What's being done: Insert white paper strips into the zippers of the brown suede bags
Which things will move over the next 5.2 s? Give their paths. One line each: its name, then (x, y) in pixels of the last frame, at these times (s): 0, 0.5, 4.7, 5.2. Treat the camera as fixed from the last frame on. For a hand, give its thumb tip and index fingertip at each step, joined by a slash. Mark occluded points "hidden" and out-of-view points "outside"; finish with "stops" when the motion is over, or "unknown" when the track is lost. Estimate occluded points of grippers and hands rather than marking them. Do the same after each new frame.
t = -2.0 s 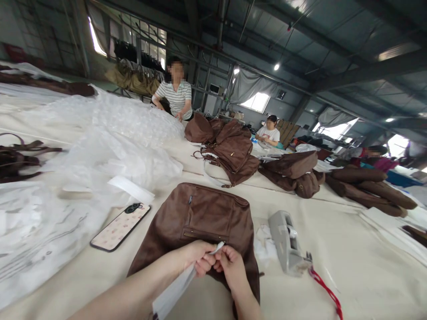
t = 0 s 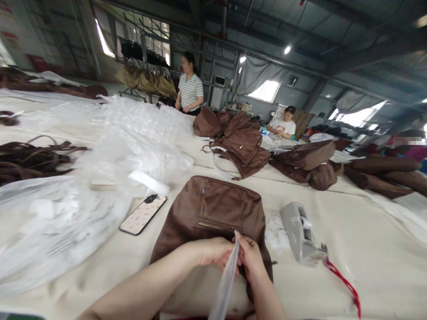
brown suede bag: (215, 218) (220, 221) hidden (244, 220)
white paper strip: (228, 276) (214, 283) hidden hidden
white paper strip: hidden hidden (104, 186) (119, 302)
left hand: (244, 248)/(242, 270) (178, 210)/(171, 209) (106, 188)/(112, 180) (151, 264)/(139, 276)

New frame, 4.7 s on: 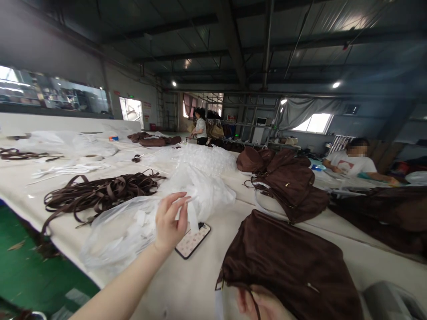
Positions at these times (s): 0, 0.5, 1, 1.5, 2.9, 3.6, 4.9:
white paper strip: (183, 206) (176, 311) outside outside outside outside (191, 309)
left hand: (184, 208)/(187, 202) (201, 286)/(190, 296) (196, 310)/outside (201, 316)/outside (215, 317)/outside (216, 282)/(200, 299) (217, 282)/(201, 294)

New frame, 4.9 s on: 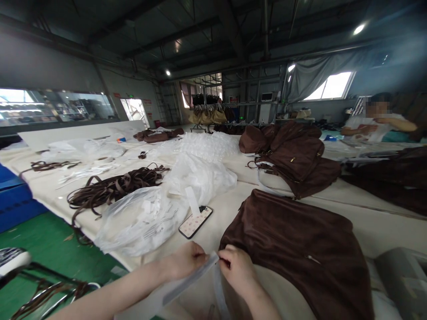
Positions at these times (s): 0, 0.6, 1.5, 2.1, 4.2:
white paper strip: (188, 281) (181, 277) (215, 245) (237, 212) (185, 278)
left hand: (210, 257)/(196, 268) (217, 257)/(209, 266) unknown
right hand: (223, 260)/(218, 266) (227, 270)/(220, 251) (232, 245)/(227, 245) (229, 233)/(223, 232) (232, 259)/(228, 256)

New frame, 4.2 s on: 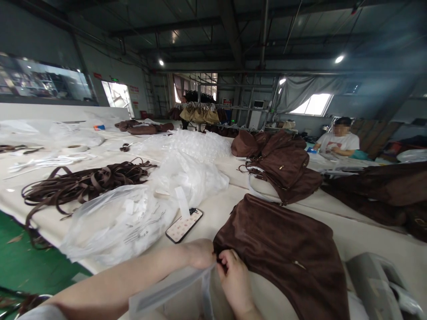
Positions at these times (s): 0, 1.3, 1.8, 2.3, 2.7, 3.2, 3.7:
white paper strip: (172, 289) (205, 287) (209, 277) (214, 268) (188, 298) (181, 279) hidden
left hand: (216, 259)/(209, 268) (206, 263)/(208, 263) unknown
right hand: (224, 266)/(220, 263) (210, 257)/(213, 268) unknown

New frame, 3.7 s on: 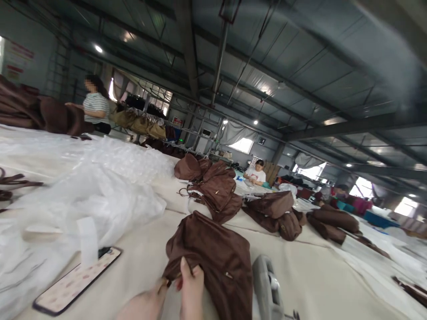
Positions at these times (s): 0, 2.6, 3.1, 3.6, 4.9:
right hand: (185, 257)/(180, 273) (288, 305)/(288, 314) unknown

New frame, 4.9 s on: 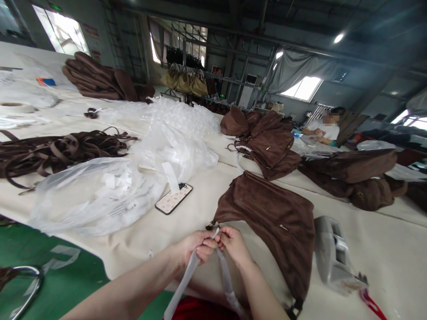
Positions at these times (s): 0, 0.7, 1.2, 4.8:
white paper strip: (185, 280) (186, 290) (181, 291) hidden
left hand: (217, 235)/(214, 239) (206, 242)/(213, 236) (207, 237)/(211, 235) (203, 205)/(204, 210)
right hand: (216, 234)/(216, 237) (227, 223)/(220, 243) (217, 233)/(218, 242) (256, 215)/(254, 215)

